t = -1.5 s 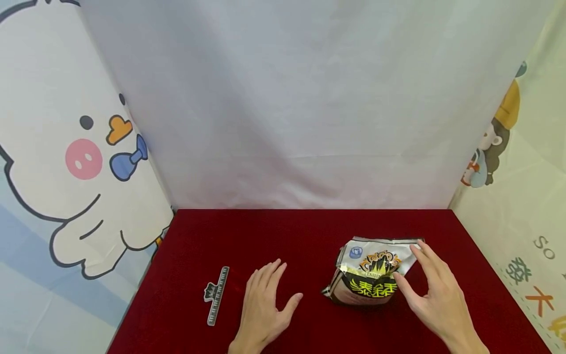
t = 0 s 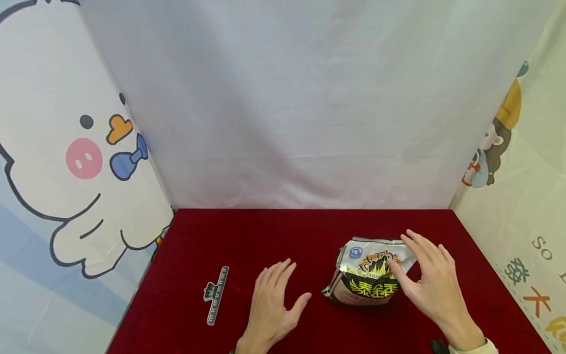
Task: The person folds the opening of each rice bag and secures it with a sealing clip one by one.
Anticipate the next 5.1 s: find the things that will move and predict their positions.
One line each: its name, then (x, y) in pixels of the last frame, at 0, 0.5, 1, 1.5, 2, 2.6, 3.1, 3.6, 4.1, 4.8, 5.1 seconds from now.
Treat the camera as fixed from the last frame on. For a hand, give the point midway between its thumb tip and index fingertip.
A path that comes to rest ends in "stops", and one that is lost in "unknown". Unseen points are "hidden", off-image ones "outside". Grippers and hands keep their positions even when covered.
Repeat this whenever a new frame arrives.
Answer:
left hand: (298, 273) (301, 273) (304, 274) (309, 274) (319, 276) (324, 277) (326, 275) (328, 273) (332, 268) (336, 267) (334, 263)
right hand: (385, 247) (379, 247) (374, 245) (368, 241) (368, 240) unknown

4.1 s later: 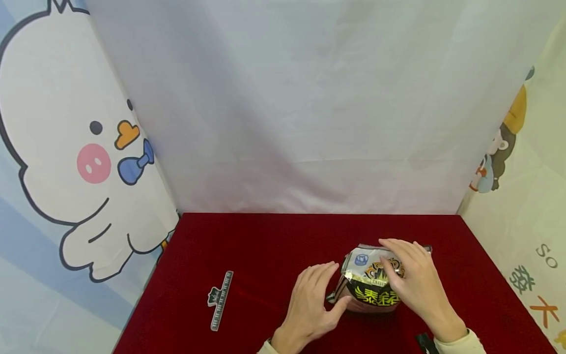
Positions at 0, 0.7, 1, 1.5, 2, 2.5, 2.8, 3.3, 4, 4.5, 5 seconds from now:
left hand: (337, 274) (341, 273) (338, 269) (339, 268) (342, 267) (341, 264) (340, 262) (340, 261) (341, 260) (342, 259) (351, 265)

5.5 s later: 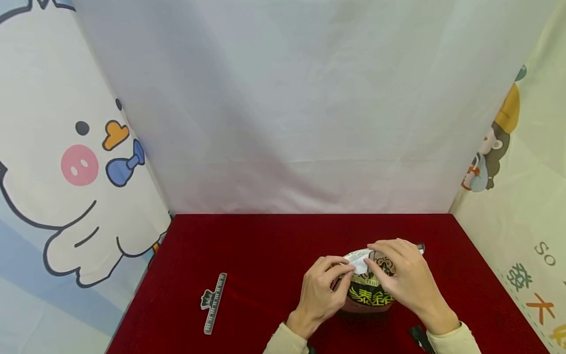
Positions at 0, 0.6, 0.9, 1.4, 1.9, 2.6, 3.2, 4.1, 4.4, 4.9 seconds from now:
left hand: (346, 265) (347, 261) (350, 258) (356, 253) (355, 252) (350, 255) (347, 256) (338, 261) stops

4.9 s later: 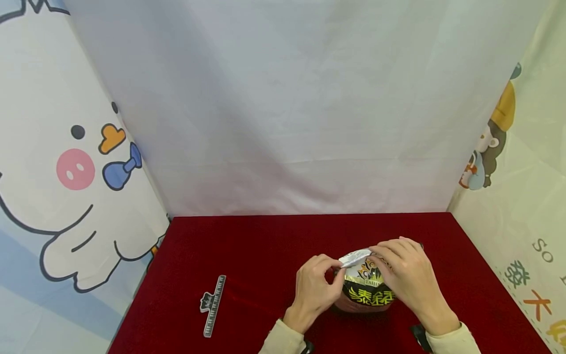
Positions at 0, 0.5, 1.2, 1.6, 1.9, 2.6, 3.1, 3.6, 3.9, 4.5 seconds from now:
left hand: (335, 263) (341, 260) (348, 258) (349, 257) (349, 256) (356, 253) (357, 251) (353, 253) (352, 254) (349, 257)

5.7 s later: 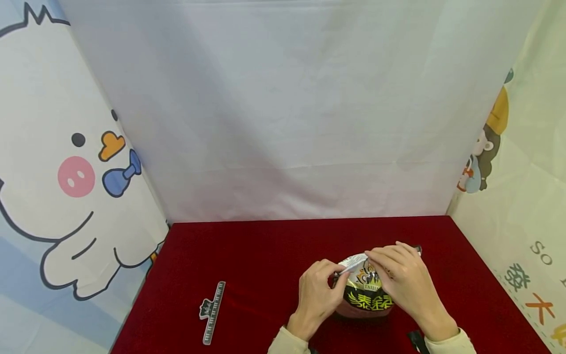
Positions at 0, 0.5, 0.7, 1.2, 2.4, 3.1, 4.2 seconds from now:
left hand: (340, 266) (339, 265) (339, 265) (344, 263) (350, 260) stops

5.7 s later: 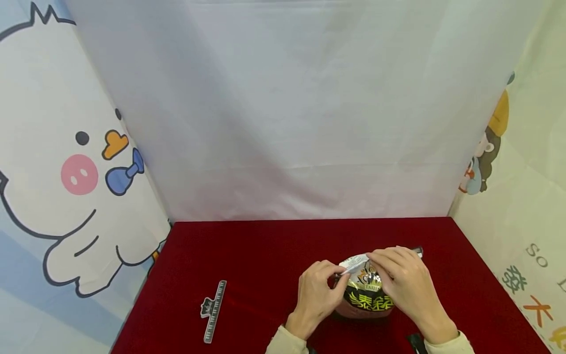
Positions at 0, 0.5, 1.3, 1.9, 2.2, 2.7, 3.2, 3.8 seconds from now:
left hand: (340, 267) (335, 269) (326, 273) (319, 274) (317, 273) (315, 273) (312, 273) (310, 275)

